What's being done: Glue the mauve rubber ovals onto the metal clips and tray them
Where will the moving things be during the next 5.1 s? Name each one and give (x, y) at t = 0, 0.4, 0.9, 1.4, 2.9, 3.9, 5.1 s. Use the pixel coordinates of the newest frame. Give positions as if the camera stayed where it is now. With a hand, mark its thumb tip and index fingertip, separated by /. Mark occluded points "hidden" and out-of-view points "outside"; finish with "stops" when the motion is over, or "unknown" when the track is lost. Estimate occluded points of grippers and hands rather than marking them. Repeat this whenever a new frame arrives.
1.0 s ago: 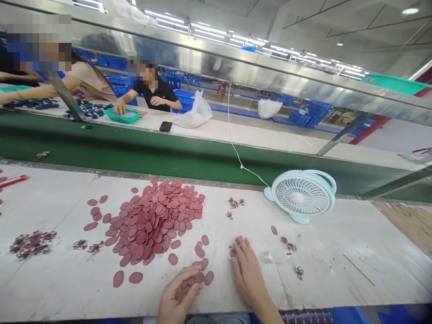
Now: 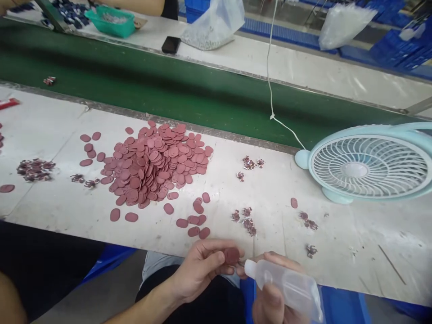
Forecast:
clear plastic glue bottle: (287, 284) (279, 281) (283, 287) (288, 292) (288, 226) stops
mauve rubber oval: (231, 256) (229, 254) (227, 255) (226, 256) (227, 259) (238, 253) (300, 302)
mauve rubber oval: (206, 197) (206, 197) (206, 197) (206, 197) (206, 197) (206, 197) (213, 221)
small metal clip: (252, 230) (252, 230) (252, 230) (252, 230) (232, 254) (246, 254) (307, 305)
left hand: (225, 253)/(234, 245) (225, 252)/(234, 242) (222, 254)/(232, 245) (221, 256)/(230, 246) (223, 267)/(223, 257) (227, 256)/(230, 251) (222, 222)/(220, 215)
right hand: (269, 280)/(271, 257) (258, 270)/(263, 254) (261, 279)/(264, 259) (266, 285)/(267, 260) (232, 265)/(231, 258) (250, 258)/(248, 251) (296, 296)/(300, 295)

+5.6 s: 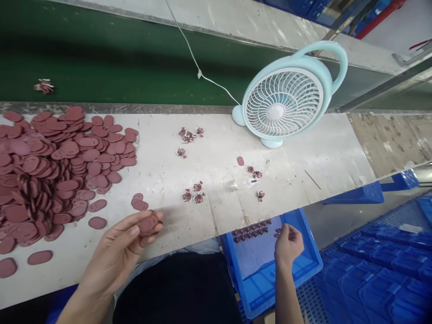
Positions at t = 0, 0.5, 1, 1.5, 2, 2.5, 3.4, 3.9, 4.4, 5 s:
clear plastic glue bottle: (243, 183) (247, 181) (234, 217) (228, 215) (223, 235) (221, 236) (238, 203) (231, 187) stops
mauve rubber oval: (148, 224) (177, 241) (171, 246) (173, 238) (169, 242) (167, 243) (162, 242) (133, 237) (92, 258) (117, 248)
small metal clip: (45, 86) (45, 86) (45, 86) (45, 86) (45, 86) (45, 86) (45, 86) (45, 86) (174, 91) (186, 132)
left hand: (146, 223)/(150, 213) (174, 240)/(181, 228) (176, 253)/(180, 226) (179, 242)/(178, 230) (171, 244)/(180, 225) (171, 246)/(178, 227) (166, 245)/(171, 229) (137, 234)/(146, 221) (91, 253)/(111, 235) (119, 244)/(131, 230)
right hand: (284, 224)/(280, 223) (253, 177)/(237, 178) (230, 215)/(216, 210) (224, 217)/(213, 209) (207, 241)/(210, 223) (207, 238)/(209, 223) (246, 198)/(234, 191) (207, 172)/(200, 181) (166, 82)/(172, 80) (194, 176)/(195, 178)

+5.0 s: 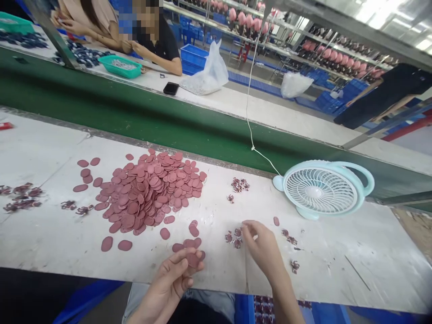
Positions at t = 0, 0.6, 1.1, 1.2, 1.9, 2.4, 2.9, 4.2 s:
mauve rubber oval: (192, 260) (206, 262) (221, 271) (222, 270) (226, 273) (229, 272) (237, 270) outside
mauve rubber oval: (194, 230) (194, 230) (194, 230) (194, 230) (194, 230) (194, 230) (194, 230) (198, 242)
small metal clip: (238, 232) (237, 236) (228, 268) (228, 266) (231, 269) (233, 269) (245, 268) outside
left hand: (191, 258)/(194, 250) (205, 262)/(208, 251) (217, 276)/(217, 258) (218, 278)/(217, 259) (224, 282)/(223, 291) (226, 282)/(226, 288) (227, 277)/(228, 271) (201, 238)/(200, 231)
right hand: (245, 223)/(242, 224) (241, 234)/(238, 231) (231, 276)/(227, 266) (228, 274)/(225, 266) (231, 276)/(231, 275) (234, 277)/(234, 276) (249, 271)/(245, 267) (300, 323)/(303, 323)

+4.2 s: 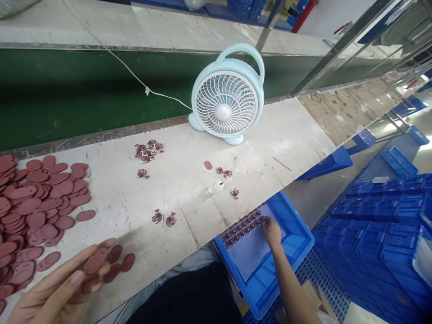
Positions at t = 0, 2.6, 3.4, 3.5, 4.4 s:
mauve rubber oval: (97, 261) (153, 270) (129, 270) (128, 273) (135, 281)
small metal clip: (170, 219) (170, 219) (170, 219) (174, 218) (155, 266)
left hand: (88, 260)/(92, 248) (147, 276)/(155, 256) (123, 274)/(131, 257) (122, 275)/(130, 257) (134, 294)/(128, 277)

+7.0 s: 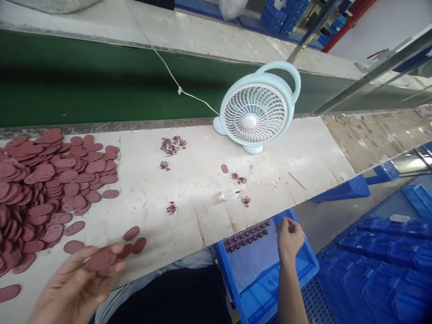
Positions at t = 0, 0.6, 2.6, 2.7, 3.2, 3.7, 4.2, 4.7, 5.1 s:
clear plastic glue bottle: (229, 194) (229, 209) hidden hidden (225, 201) (221, 192) stops
mauve rubber oval: hidden (156, 267) (148, 268) (147, 268) (134, 265) (118, 268) (136, 270) stops
small metal clip: (171, 209) (171, 209) (171, 209) (171, 209) (171, 209) (175, 205) (169, 253) stops
right hand: (282, 216)/(279, 216) (232, 200)/(215, 205) unknown

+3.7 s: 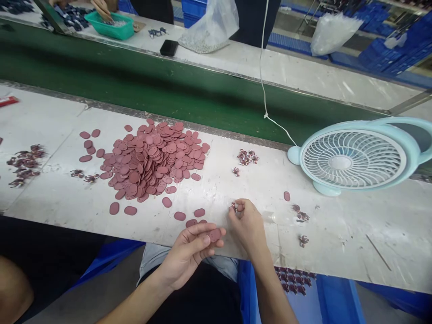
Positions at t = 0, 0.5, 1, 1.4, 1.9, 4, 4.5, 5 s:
mauve rubber oval: (214, 235) (228, 245) (228, 247) (231, 246) (232, 245) (326, 303) (317, 296) (317, 288)
small metal clip: (236, 208) (235, 246) (235, 246) (236, 244) (237, 243) (327, 302) (319, 295) (318, 288)
left hand: (211, 236)/(216, 227) (224, 247)/(226, 235) (226, 253)/(224, 250) (228, 252)/(228, 253) (228, 251)/(230, 253) unknown
right hand: (232, 208)/(234, 203) (234, 253)/(232, 243) (232, 251)/(227, 245) (235, 249)/(233, 250) (235, 247)/(230, 242) (332, 295)/(331, 294) (315, 287)/(319, 287) (320, 280)/(325, 281)

